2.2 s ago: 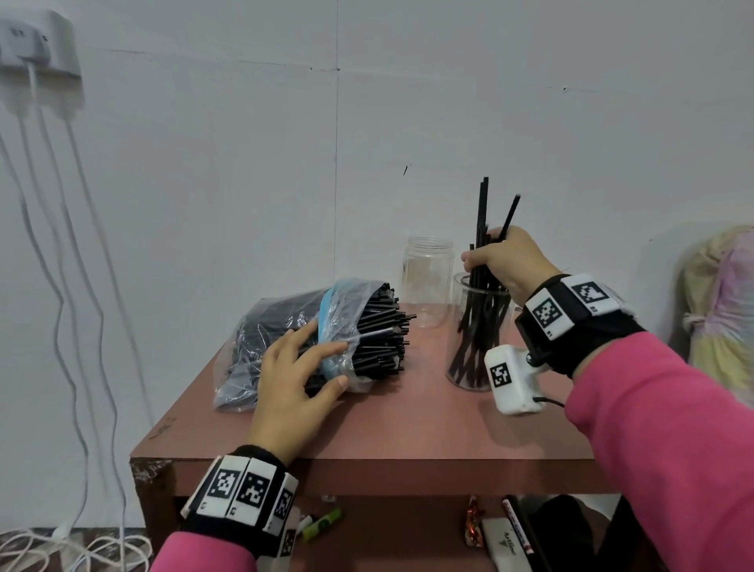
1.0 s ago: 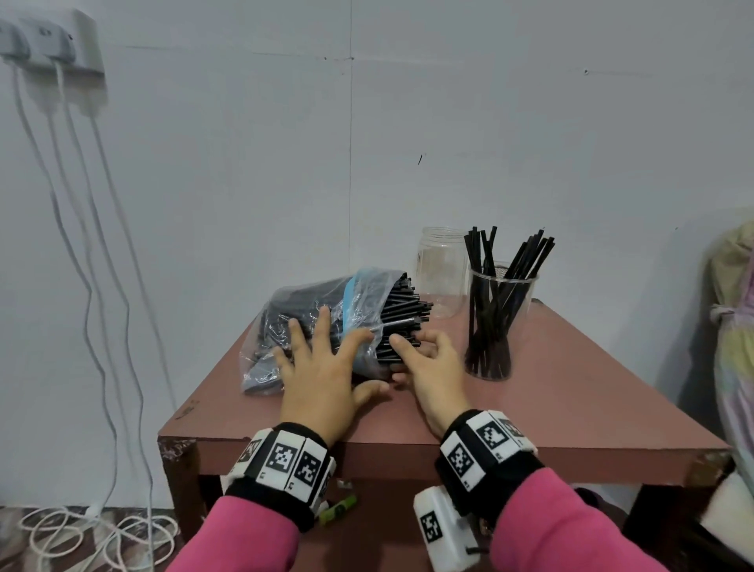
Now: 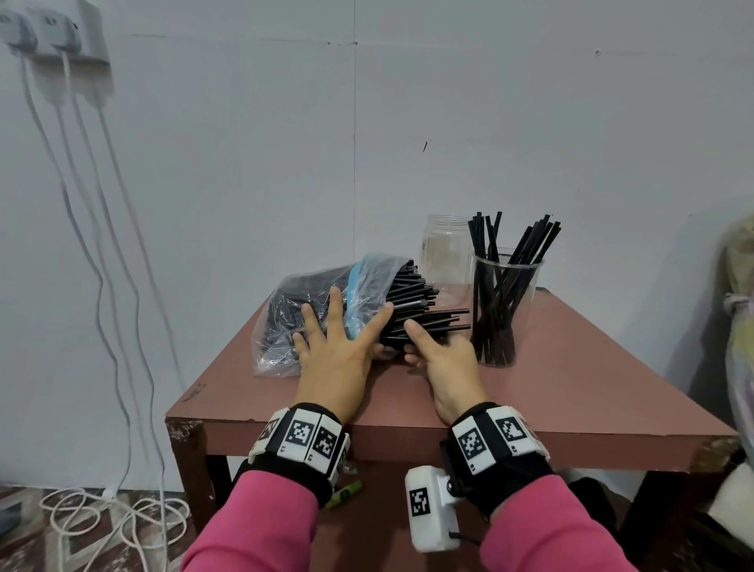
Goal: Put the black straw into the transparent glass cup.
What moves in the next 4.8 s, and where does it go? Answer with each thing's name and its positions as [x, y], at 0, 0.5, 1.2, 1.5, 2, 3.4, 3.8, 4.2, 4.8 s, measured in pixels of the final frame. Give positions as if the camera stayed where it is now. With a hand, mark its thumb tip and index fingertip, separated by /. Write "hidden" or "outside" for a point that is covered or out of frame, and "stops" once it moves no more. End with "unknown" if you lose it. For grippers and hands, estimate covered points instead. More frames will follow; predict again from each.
bunch of black straws: [426, 326] [437, 322] [435, 322] [433, 322] [418, 324] [421, 333] [431, 329] [441, 328] [445, 333]
left hand: [375, 339]/[388, 298] [377, 339]/[390, 299] [375, 341]/[388, 300] [371, 340]/[387, 300] [367, 340]/[386, 299] [385, 347]/[391, 315] stops
right hand: [409, 321]/[414, 321] [427, 307]/[431, 313] [429, 300]/[431, 308] [490, 311]/[482, 300] [460, 310]/[471, 288] [412, 311]/[426, 325] [429, 312]/[438, 321] [447, 309]/[449, 321] [416, 320]/[418, 318]

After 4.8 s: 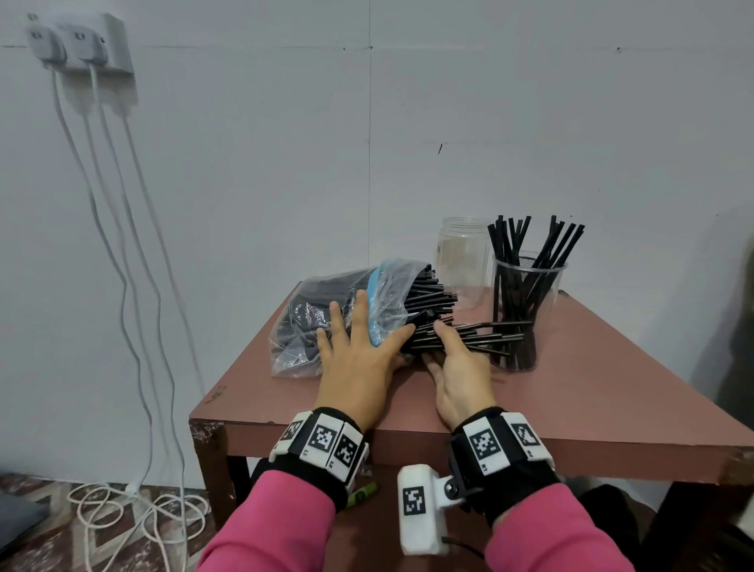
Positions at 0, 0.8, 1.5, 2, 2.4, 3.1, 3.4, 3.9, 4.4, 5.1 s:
bunch of black straws: [462, 337] [478, 341] [488, 343] [493, 345] [521, 349] [517, 351] [565, 336] [616, 294] [608, 211] [569, 224]
left hand: [400, 350]/[411, 318] [415, 356]/[417, 327] [411, 354]/[418, 328] [413, 353]/[419, 331] [412, 354]/[420, 328] [411, 354]/[424, 327] [412, 354]/[423, 328] [423, 352]/[423, 340] [384, 295]/[407, 292] [435, 311]/[449, 315]
right hand: [433, 324]/[434, 322] [456, 318]/[450, 319] [454, 322]/[453, 325] [455, 327]/[462, 328] [497, 330]/[510, 327] [477, 326]/[475, 321] [525, 310]/[523, 313] [581, 272]/[588, 277] [581, 182]/[585, 186] [533, 212]/[536, 207]

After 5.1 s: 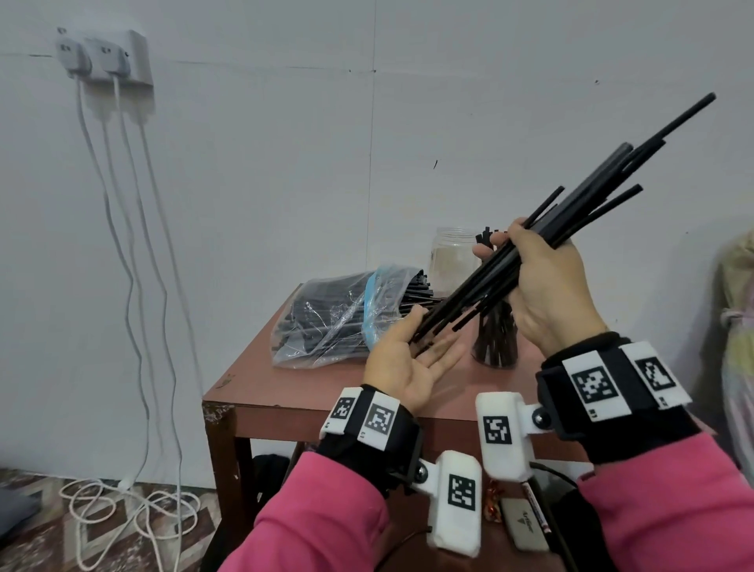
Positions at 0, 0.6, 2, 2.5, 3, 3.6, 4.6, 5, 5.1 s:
bunch of black straws: [542, 236] [498, 263] [603, 149] [535, 220] [509, 256] [509, 280] hidden hidden hidden
left hand: [427, 309]/[439, 313] [404, 300]/[436, 314] [511, 293]/[468, 265] [527, 295]/[485, 262] [518, 299]/[486, 263] [538, 293]/[489, 266] [406, 343]/[407, 306] [397, 336]/[398, 302] [398, 336]/[404, 303]
right hand: [512, 224]/[515, 220] [457, 262]/[464, 252] [574, 135]/[577, 138] [517, 214]/[513, 220] [483, 255]/[510, 251] [497, 211]/[500, 202] [410, 314]/[418, 293] [435, 311]/[452, 296] [426, 312]/[438, 297]

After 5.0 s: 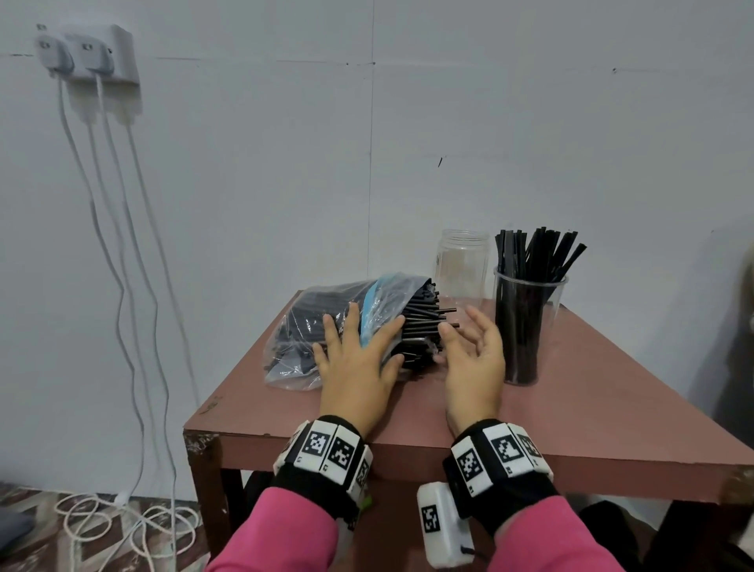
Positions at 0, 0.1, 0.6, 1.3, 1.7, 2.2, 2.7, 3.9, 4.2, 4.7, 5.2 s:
bunch of black straws: hidden hidden [439, 329] [456, 329] [473, 336] [507, 335] [588, 314] [520, 287] [532, 270] [503, 293] [687, 136]
left hand: [401, 351]/[402, 313] [402, 351]/[408, 315] [398, 351]/[408, 317] [397, 351]/[408, 314] [397, 351]/[406, 314] [396, 350]/[405, 314] [404, 348]/[406, 312] [432, 310]/[463, 332] [417, 315]/[473, 340] [431, 343]/[443, 352] [500, 319]/[480, 297]
right hand: [443, 324]/[462, 307] [433, 325]/[447, 308] [454, 314]/[470, 306] [481, 314]/[473, 313] [467, 317]/[457, 311] [506, 314]/[492, 309] [592, 287]/[586, 285] [491, 263]/[489, 258] [509, 242]/[502, 248] [460, 285]/[458, 287] [674, 87]/[675, 103]

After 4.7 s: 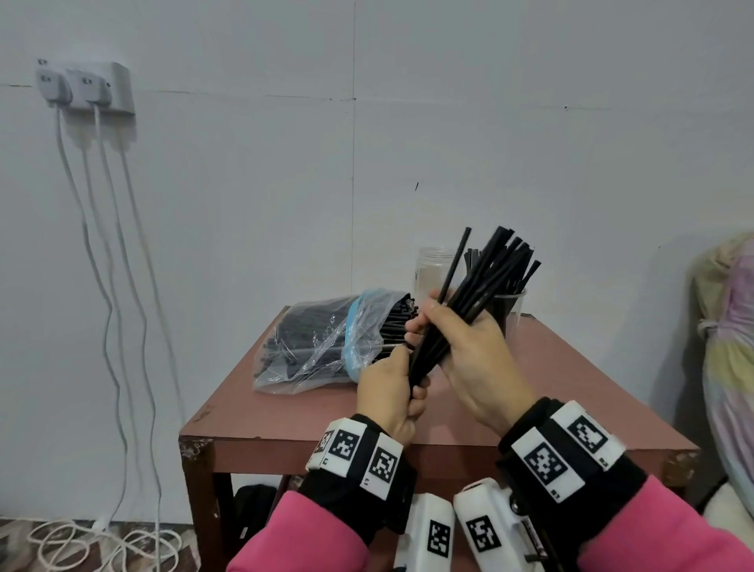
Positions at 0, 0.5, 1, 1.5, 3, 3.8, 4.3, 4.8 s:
bunch of black straws: [465, 304] [605, 174] [510, 262] [498, 294] hidden hidden hidden hidden
left hand: [407, 350]/[416, 358] [467, 328]/[450, 308] [517, 305]/[478, 277] [522, 307]/[480, 278] [409, 384]/[406, 338] [399, 379]/[391, 336] [398, 374]/[388, 333] [398, 371]/[387, 332]
right hand: [428, 297]/[426, 299] [592, 136]/[594, 149] [485, 246]/[485, 254] [492, 233]/[476, 226] [436, 346]/[429, 337] [410, 345]/[415, 329] [421, 346]/[419, 336] [453, 336]/[454, 332]

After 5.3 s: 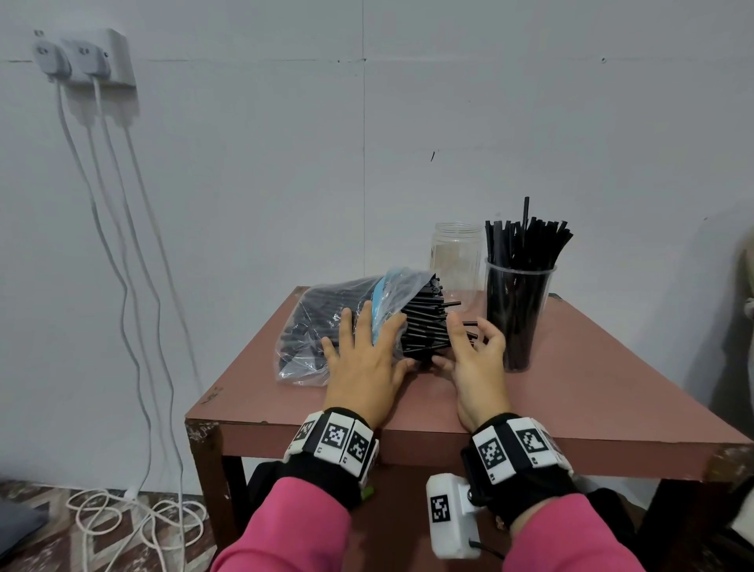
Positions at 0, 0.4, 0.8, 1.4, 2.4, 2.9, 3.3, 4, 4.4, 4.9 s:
bunch of black straws: [441, 333] [454, 331] [472, 334] [487, 330] [522, 313] [564, 188] [530, 228] [527, 257] [521, 278] hidden
right hand: [451, 314]/[469, 313] [480, 314]/[472, 317] [461, 315]/[449, 317] [496, 314]/[480, 317] [488, 312]/[497, 321] [544, 177]/[539, 185] [508, 218]/[525, 222] [509, 235]/[563, 146] [504, 195]/[508, 217] [518, 185]/[504, 176]

